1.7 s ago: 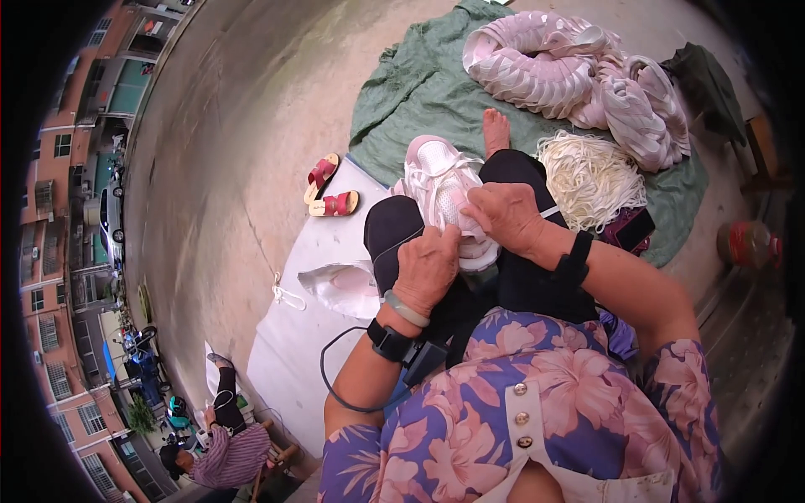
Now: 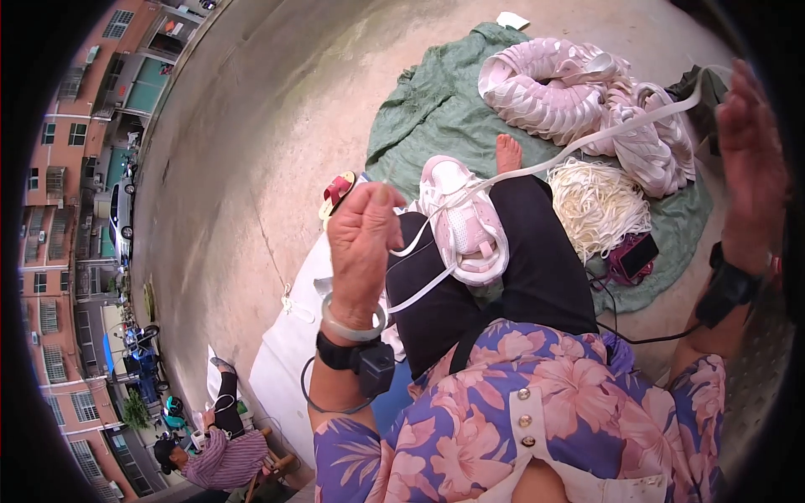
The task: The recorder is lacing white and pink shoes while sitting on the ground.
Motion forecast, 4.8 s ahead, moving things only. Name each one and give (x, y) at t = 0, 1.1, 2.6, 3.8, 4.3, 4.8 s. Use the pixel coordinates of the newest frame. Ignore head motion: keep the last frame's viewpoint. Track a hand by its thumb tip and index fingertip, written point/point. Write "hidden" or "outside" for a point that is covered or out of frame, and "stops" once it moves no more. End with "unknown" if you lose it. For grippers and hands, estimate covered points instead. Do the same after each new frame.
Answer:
white shoelace: (484, 185) (464, 196) (535, 236) (500, 238) (495, 237) (492, 237)
left hand: (372, 195)/(394, 204) (472, 223)/(486, 233) (521, 245)/(515, 250) (521, 262)/(505, 269) (524, 263)/(513, 270) (520, 262)/(505, 270)
right hand: (701, 88)/(668, 67) (477, 218)/(468, 220) unknown

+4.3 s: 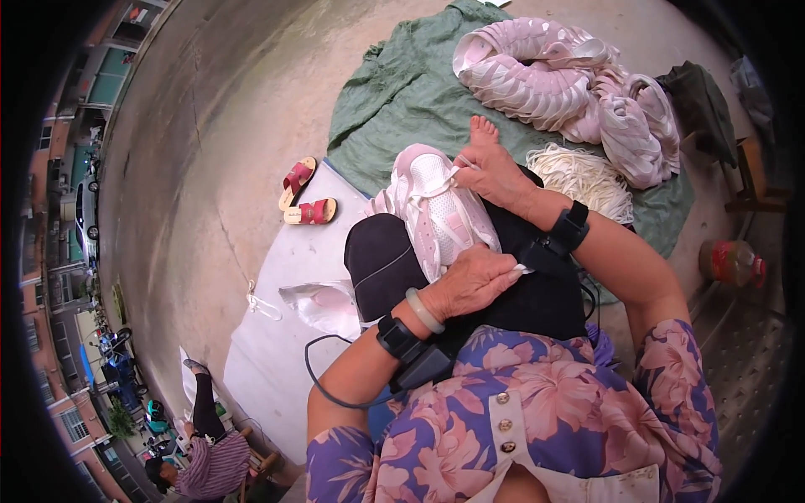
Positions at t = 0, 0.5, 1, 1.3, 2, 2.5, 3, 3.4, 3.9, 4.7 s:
white and pink shoe: (440, 210) (439, 209) (440, 209) (439, 214) (440, 217) (439, 215) (438, 218) (442, 230) (441, 230) (433, 223)
white shoelace: (484, 241) (482, 243) (481, 242) (472, 241) (477, 242) (472, 242) (472, 241) (523, 259) (522, 262) (495, 240)
left hand: (518, 274)/(504, 280) (515, 273)/(496, 279) (516, 278)/(502, 282) (518, 277)/(507, 279) (518, 275)/(504, 279) (518, 275)/(503, 279) (516, 273)/(503, 279) (519, 272)/(506, 276) (518, 276)/(506, 277) (494, 255)/(488, 274)
right hand: (457, 175)/(466, 173) (437, 167)/(456, 185) (447, 154)/(457, 159) (428, 189)/(432, 178) (400, 194)/(415, 186) (401, 178)/(419, 173) (404, 189)/(410, 176) (416, 208)/(411, 200) (425, 205)/(419, 198) (422, 199)/(423, 195)

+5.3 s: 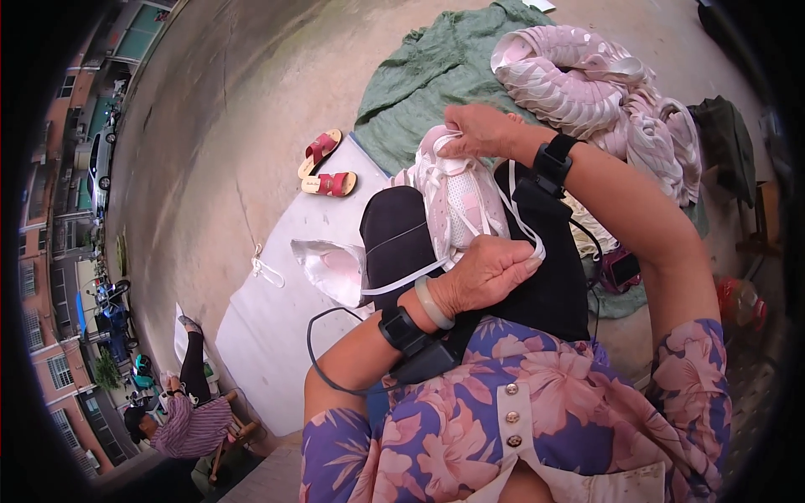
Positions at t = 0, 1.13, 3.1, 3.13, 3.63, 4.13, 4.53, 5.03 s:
white and pink shoe: (460, 195) (465, 203) (470, 212) stops
white shoelace: (522, 229) (496, 248) (478, 224) (479, 223) (458, 194) (454, 176) (450, 177) (452, 139)
left hand: (534, 262)/(516, 274) (528, 312)/(509, 316) (448, 153)/(438, 158) (449, 146)/(439, 152) (431, 169)/(426, 175) (446, 189)/(436, 197) (445, 184)/(435, 192) (427, 141)/(421, 143)
right hand: (441, 152)/(456, 129) (462, 167)/(476, 158) (456, 165)/(462, 166) (454, 165)/(460, 167) (452, 163)/(459, 168) (445, 153)/(449, 154) (440, 155)/(445, 158) (448, 138)/(457, 139)

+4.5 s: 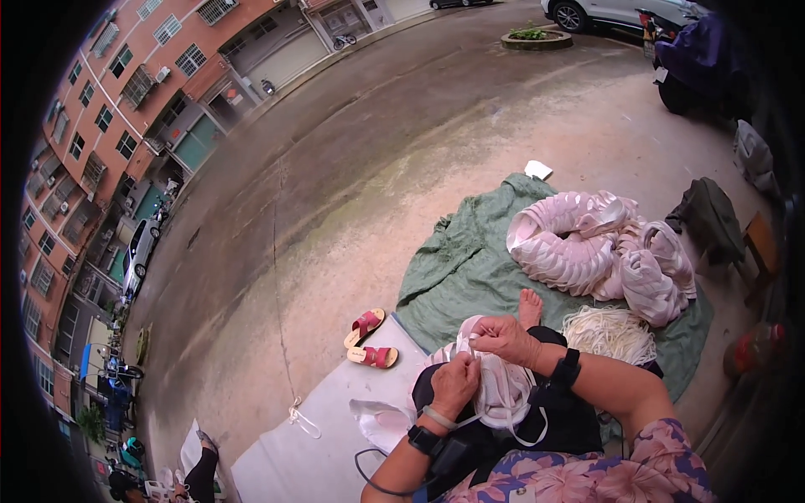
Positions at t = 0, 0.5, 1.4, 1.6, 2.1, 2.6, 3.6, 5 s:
white shoelace: (481, 355) (482, 329) (499, 349) (502, 347) (489, 348) (499, 338) (498, 342) (503, 346)
left hand: (477, 360)/(470, 366) (465, 333)/(462, 335) (484, 364)/(473, 368) (482, 361)/(475, 365) (413, 320)/(427, 325) (465, 362)/(450, 360) (470, 351)/(465, 361) (470, 349)/(469, 354)
right hand: (473, 340)/(477, 342) (479, 328)/(485, 328) (499, 301)/(495, 314) (512, 297)/(506, 307) (549, 293)/(540, 300) (580, 257)/(576, 261) (579, 281)/(572, 286) (584, 301)/(583, 304)

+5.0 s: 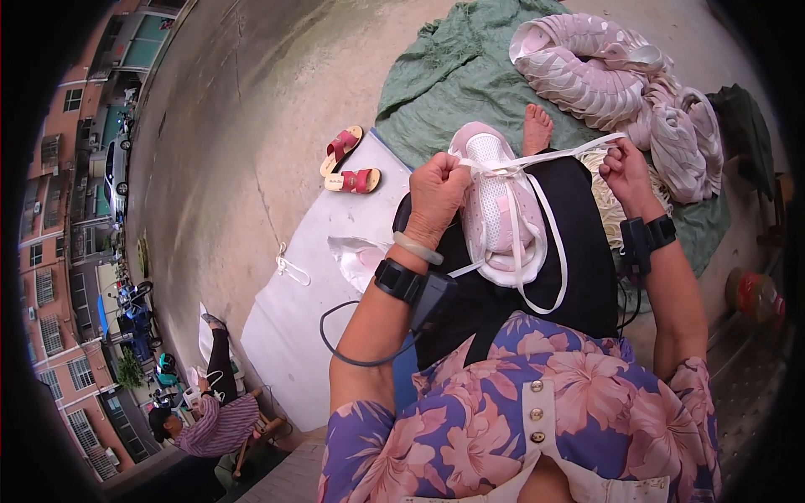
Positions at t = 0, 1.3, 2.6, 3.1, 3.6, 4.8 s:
white shoelace: (511, 167) (502, 216) (513, 245) (522, 255) (499, 225) (530, 192)
left hand: (466, 167)/(465, 174) (493, 199)/(487, 178) (484, 195)/(478, 182) (487, 198)/(483, 187) (481, 192)/(481, 188) (464, 199)/(446, 172)
right hand: (616, 136)/(613, 139) (512, 198)/(507, 188) (484, 184)/(487, 177) (490, 187)/(490, 180) (491, 185)/(492, 180) (694, 286)/(695, 290)

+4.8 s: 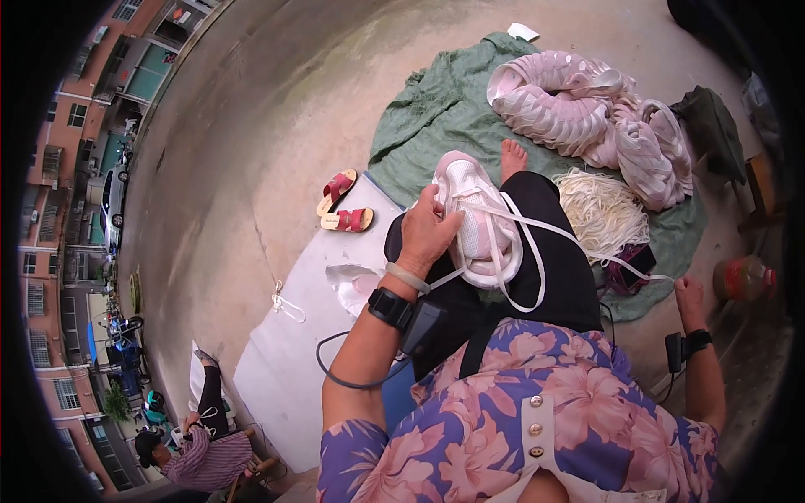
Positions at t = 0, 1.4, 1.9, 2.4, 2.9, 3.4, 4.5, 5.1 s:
white and pink shoe: (477, 219) (483, 217) (485, 216) (485, 215) (485, 214) (484, 214) (485, 218) (491, 203)
white shoelace: (516, 219) (504, 207) (495, 211) (493, 209) (493, 210) (493, 220) (497, 228) (521, 236)
left hand: (454, 215)/(438, 194) (456, 194)/(456, 193) (458, 194)/(458, 191) (462, 199)/(461, 195) (464, 194)/(458, 193) (455, 186)/(451, 182) (463, 210)/(458, 205) (513, 262)/(521, 244)
right hand: (680, 283)/(681, 287) (551, 201)/(553, 213) (525, 225)/(529, 216) (522, 222)/(525, 218) (523, 223)/(528, 226) (514, 238)/(522, 240) (520, 197)/(526, 192) (547, 204)/(550, 204)

